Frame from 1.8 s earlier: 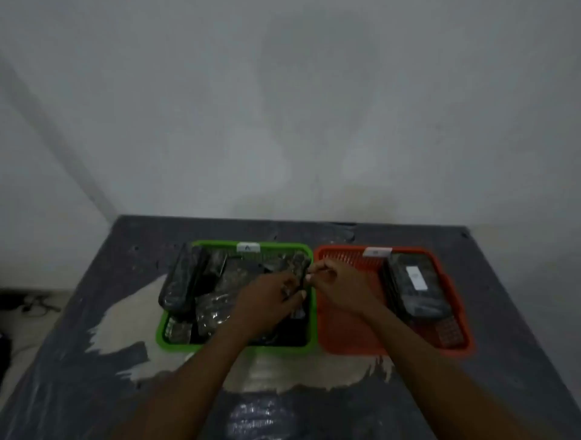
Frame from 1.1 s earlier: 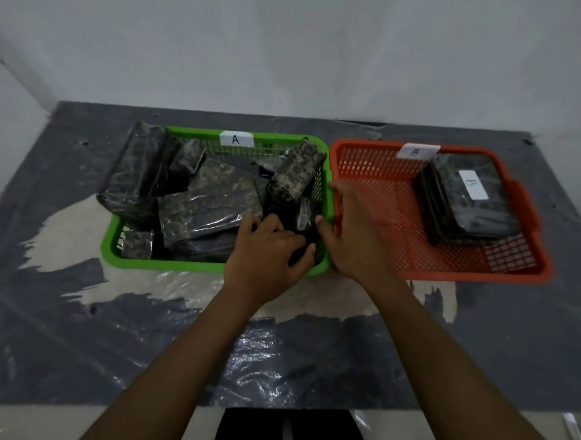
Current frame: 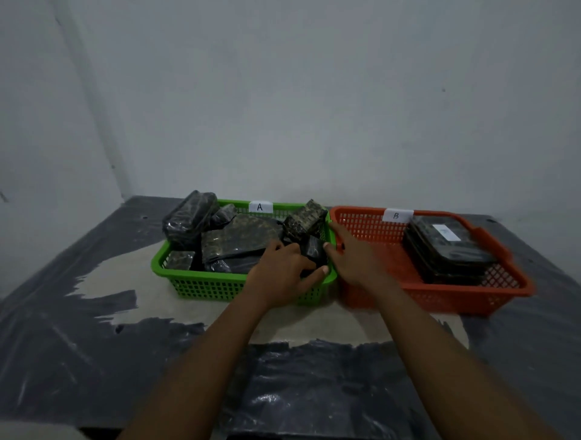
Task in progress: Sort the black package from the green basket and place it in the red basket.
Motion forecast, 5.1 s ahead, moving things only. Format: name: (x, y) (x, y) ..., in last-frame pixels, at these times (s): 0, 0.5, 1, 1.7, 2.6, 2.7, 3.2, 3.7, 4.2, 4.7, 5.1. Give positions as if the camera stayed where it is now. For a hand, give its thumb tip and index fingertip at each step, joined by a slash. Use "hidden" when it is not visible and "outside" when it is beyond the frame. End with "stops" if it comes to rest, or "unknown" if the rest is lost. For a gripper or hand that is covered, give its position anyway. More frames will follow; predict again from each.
mottled brick-shaped package labelled A: (305, 219) (305, 219) (305, 219) (310, 218) (288, 214) (286, 215) (296, 214) (281, 220) (282, 255) (268, 252) (255, 245)
left hand: (325, 265)/(304, 283) (326, 266)/(300, 283) (317, 255)/(304, 269) (314, 233)/(296, 209) (257, 197)/(263, 225) (255, 198)/(261, 225) (281, 197)/(277, 191) (279, 236)/(272, 205) (220, 259)/(218, 257) (216, 259)/(217, 256) (190, 235)/(165, 217)
right hand: (326, 242)/(329, 220) (323, 245)/(328, 219) (322, 246)/(328, 219) (323, 245)/(331, 219) (340, 225)/(334, 223) (343, 217)/(336, 220) (324, 196)/(308, 203) (293, 239)/(292, 203) (296, 277)/(297, 247) (278, 267)/(278, 234) (262, 260)/(278, 222)

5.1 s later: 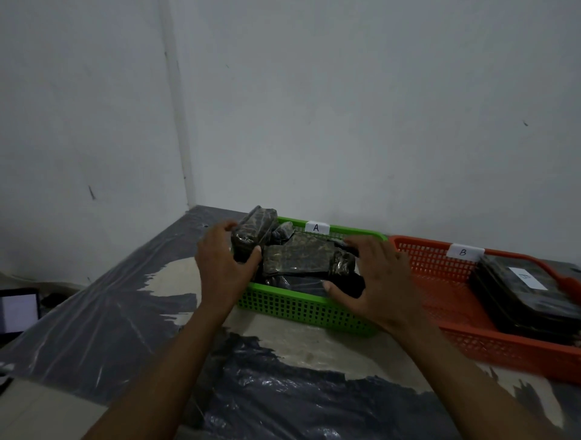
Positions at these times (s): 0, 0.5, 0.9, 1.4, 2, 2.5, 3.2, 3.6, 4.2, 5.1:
large black package labelled A: (254, 230) (253, 225) (272, 205) (293, 208) (308, 173) (286, 188) (257, 201) (252, 211) (235, 216) (235, 216)
small dark package labelled A: (244, 271) (244, 271) (244, 271) (244, 271) (244, 271) (244, 271) hidden hidden (241, 271) (254, 229)
left hand: (257, 247)/(237, 227) (259, 234)/(237, 229) (278, 228)/(256, 202) (307, 256)/(300, 220) (280, 191)/(258, 179) (259, 195)/(247, 167) (260, 232)/(251, 199) (266, 237)/(253, 218) (224, 253)/(234, 238) (254, 245)/(245, 225)
right hand: (328, 281)/(345, 244) (310, 272)/(315, 268) (316, 251)/(322, 253) (313, 213)/(316, 211) (317, 201)/(337, 189) (311, 192)/(325, 167) (276, 215)/(289, 187) (275, 226)/(275, 205) (253, 270)/(230, 259) (270, 236)/(264, 221)

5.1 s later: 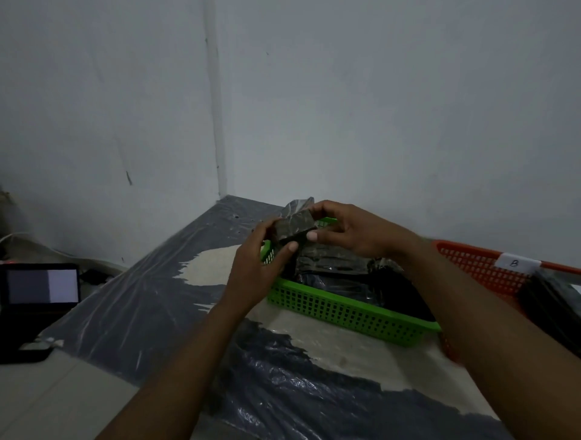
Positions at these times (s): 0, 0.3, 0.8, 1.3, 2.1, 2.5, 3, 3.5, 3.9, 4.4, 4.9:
small dark package labelled A: (294, 227) (300, 221) (305, 231) (272, 247) (276, 261) (278, 263) stops
flat dark package with blue A label: (331, 262) (331, 262) (331, 262) (331, 262) (324, 256) (338, 228) (338, 202) (421, 226) (374, 213) (359, 224) (374, 223)
left hand: (292, 244)/(283, 221) (282, 219)/(292, 219) (290, 215)/(295, 226) (275, 261)/(277, 227) (289, 259)/(288, 253) (312, 232)/(300, 202) (303, 200)/(291, 181) (377, 278)/(372, 257) (373, 282)/(366, 265) (374, 280)/(368, 265) (374, 281)/(359, 278)
right hand: (310, 235)/(303, 219) (313, 212)/(303, 216) (313, 212)/(308, 218) (316, 263)/(311, 246) (333, 271)/(328, 242) (339, 209)/(333, 224) (351, 203)/(344, 199) (434, 229)/(428, 216) (384, 215)/(369, 204) (369, 226)/(359, 216) (340, 255)/(346, 231)

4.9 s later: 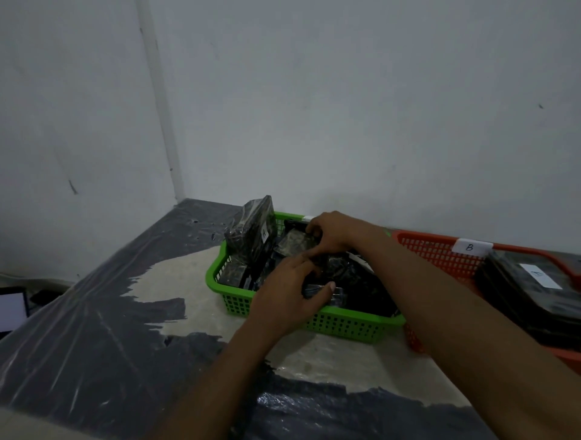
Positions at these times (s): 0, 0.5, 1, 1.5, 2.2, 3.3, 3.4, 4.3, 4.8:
flat mottled package labelled A: (298, 243) (305, 229) (306, 204) (306, 223) (321, 198) (323, 224) (321, 224) stops
flat black package labelled A: hidden hidden (300, 255) (300, 255) (300, 255) (300, 255) (300, 255) (311, 253) (316, 230)
left hand: (332, 281)/(319, 278) (289, 225)/(280, 208) (284, 202)/(282, 201) (276, 205)/(278, 194) (307, 201)/(314, 179) (316, 217)/(325, 205) (314, 218)/(320, 207) (317, 271)/(311, 233) (333, 220)/(325, 220)
right hand: (300, 256)/(307, 229) (305, 220)/(302, 208) (332, 206)/(328, 200) (333, 242)/(330, 219) (341, 201)/(347, 183) (369, 231)/(372, 223) (369, 231)/(371, 222) (356, 241)/(363, 238) (364, 226)/(364, 210)

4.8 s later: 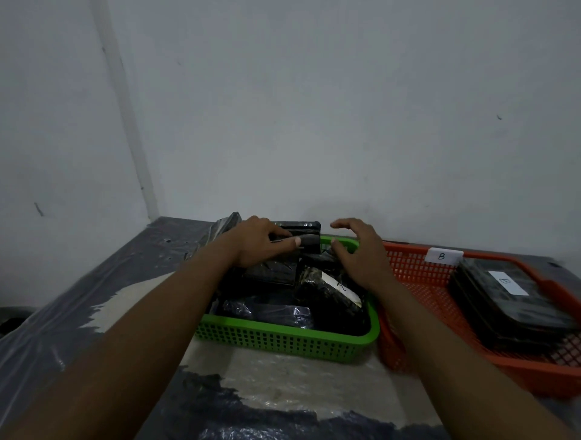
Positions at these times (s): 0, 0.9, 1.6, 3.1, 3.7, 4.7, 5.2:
flat black package labelled A: (286, 247) (292, 219) (243, 241) (213, 272) (226, 281) (240, 288) (240, 288)
large black package labelled B: (267, 312) (267, 312) (267, 312) (267, 312) (267, 312) (273, 308) (280, 285)
left hand: (299, 237)/(294, 237) (281, 209)/(278, 197) (236, 230)/(236, 201) (220, 271)/(201, 254) (232, 281)/(233, 266) (271, 306)/(277, 296) (270, 257)/(272, 238)
right hand: (333, 241)/(332, 225) (313, 221)/(309, 207) (264, 238)/(270, 218) (275, 327)/(276, 296) (284, 312)/(282, 291) (281, 303)/(278, 295) (293, 253)/(286, 244)

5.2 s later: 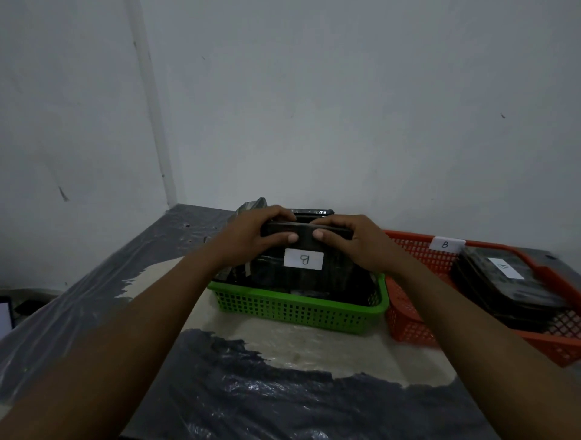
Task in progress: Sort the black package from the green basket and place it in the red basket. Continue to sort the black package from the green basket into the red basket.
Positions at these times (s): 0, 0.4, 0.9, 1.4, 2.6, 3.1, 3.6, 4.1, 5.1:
large black package labelled B: (304, 259) (311, 218) (387, 211) (434, 229) (425, 275) stops
smooth black wrapped package: (289, 250) (289, 250) (289, 250) (289, 250) (289, 250) (289, 250) (295, 251) (300, 253) (326, 235)
left hand: (295, 235)/(296, 219) (297, 202)/(285, 199) (373, 209)/(368, 210) (409, 221)/(397, 212) (406, 292)/(402, 271) (415, 290)/(409, 267) (324, 245)/(330, 237) (286, 262)/(298, 240) (321, 244)/(324, 215)
right hand: (316, 230)/(309, 224) (345, 200)/(329, 209) (408, 209)/(386, 211) (443, 232)/(456, 226) (430, 296)/(421, 260) (430, 291)/(424, 263) (356, 245)/(354, 236) (357, 252)/(357, 257) (335, 241)/(337, 223)

